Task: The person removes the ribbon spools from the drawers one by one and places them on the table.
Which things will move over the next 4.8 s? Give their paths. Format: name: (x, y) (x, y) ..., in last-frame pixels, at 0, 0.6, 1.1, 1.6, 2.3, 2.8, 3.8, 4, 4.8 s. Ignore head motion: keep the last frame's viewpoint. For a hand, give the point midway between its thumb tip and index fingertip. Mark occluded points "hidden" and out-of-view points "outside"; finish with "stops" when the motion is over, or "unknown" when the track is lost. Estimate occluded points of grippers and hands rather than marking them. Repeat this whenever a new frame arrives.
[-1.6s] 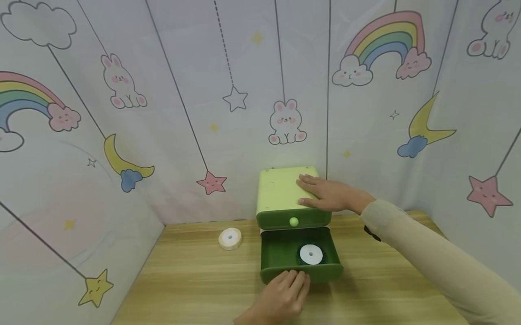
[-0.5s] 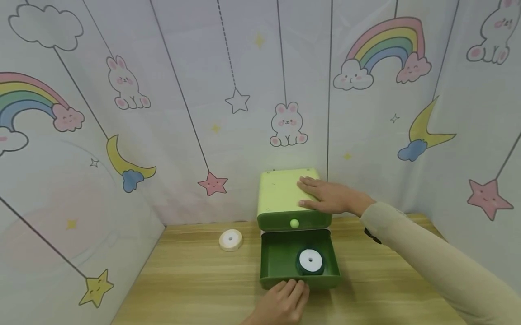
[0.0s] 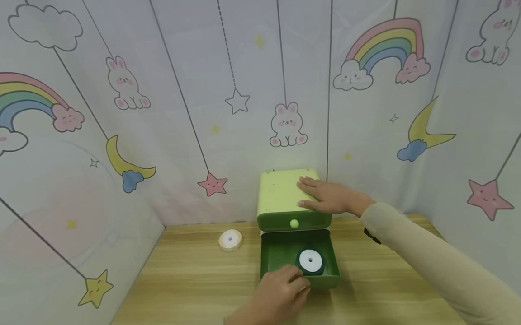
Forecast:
left hand: (304, 284) (306, 265) (302, 257) (306, 260) (313, 264) (312, 267) (312, 266) (311, 266) (311, 261)

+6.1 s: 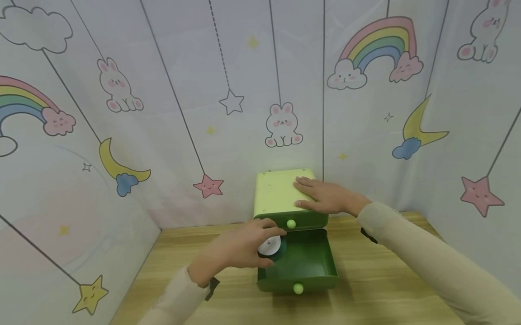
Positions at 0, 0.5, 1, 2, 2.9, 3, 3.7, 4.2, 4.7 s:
dark green ribbon spool: (271, 246) (246, 235) (227, 232) (203, 242) (203, 242) (203, 242) (202, 244) stops
left hand: (275, 248) (249, 236) (230, 233) (206, 242) (207, 242) (207, 242) (207, 241) (207, 240) (204, 231)

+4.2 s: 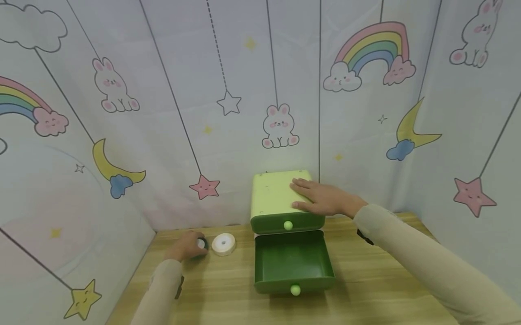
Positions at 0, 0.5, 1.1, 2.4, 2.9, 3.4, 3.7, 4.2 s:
left hand: (203, 242) (201, 233) (213, 223) (283, 288) (297, 300) (305, 305) (304, 302) (300, 292)

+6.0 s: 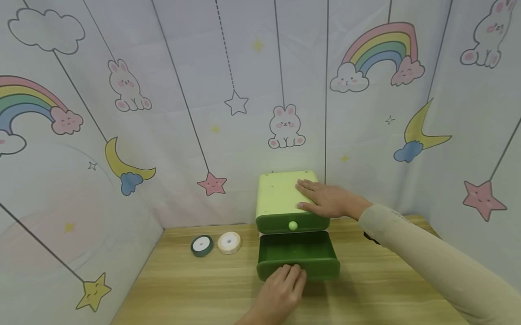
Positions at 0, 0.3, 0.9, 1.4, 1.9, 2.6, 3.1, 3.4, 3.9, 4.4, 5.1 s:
green drawer with round knob: (298, 257) (297, 255) (296, 250) (295, 246) (295, 241) stops
left hand: (298, 273) (297, 269) (295, 261) (293, 251) (291, 245) (290, 240) (290, 241) (291, 243) (297, 268) (291, 260) (292, 259)

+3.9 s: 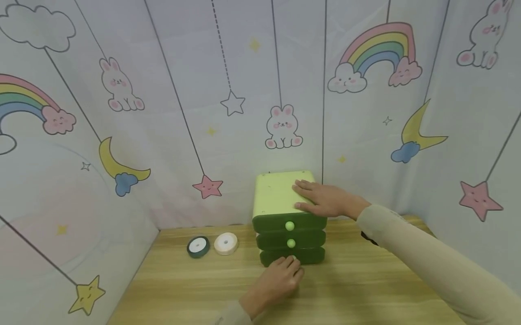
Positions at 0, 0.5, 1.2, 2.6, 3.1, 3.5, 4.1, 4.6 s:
green drawer with round knob: (292, 256) (293, 256) (292, 257) (293, 267) (294, 274) (295, 277) (296, 282) (296, 282)
left hand: (294, 268) (288, 261) (289, 259) (292, 281) (294, 297) (300, 316) (301, 323) (299, 323)

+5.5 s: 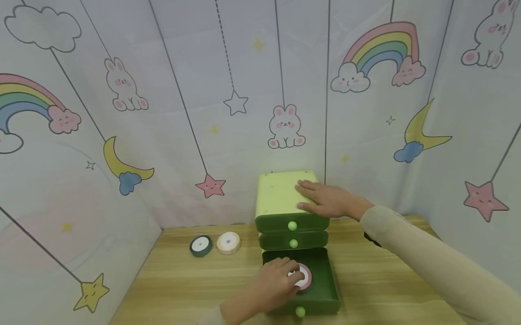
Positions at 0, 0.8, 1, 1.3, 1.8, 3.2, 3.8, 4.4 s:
pink ribbon spool: (299, 277) (299, 277) (299, 277) (301, 277) (304, 274) (302, 279) (305, 279) (310, 276)

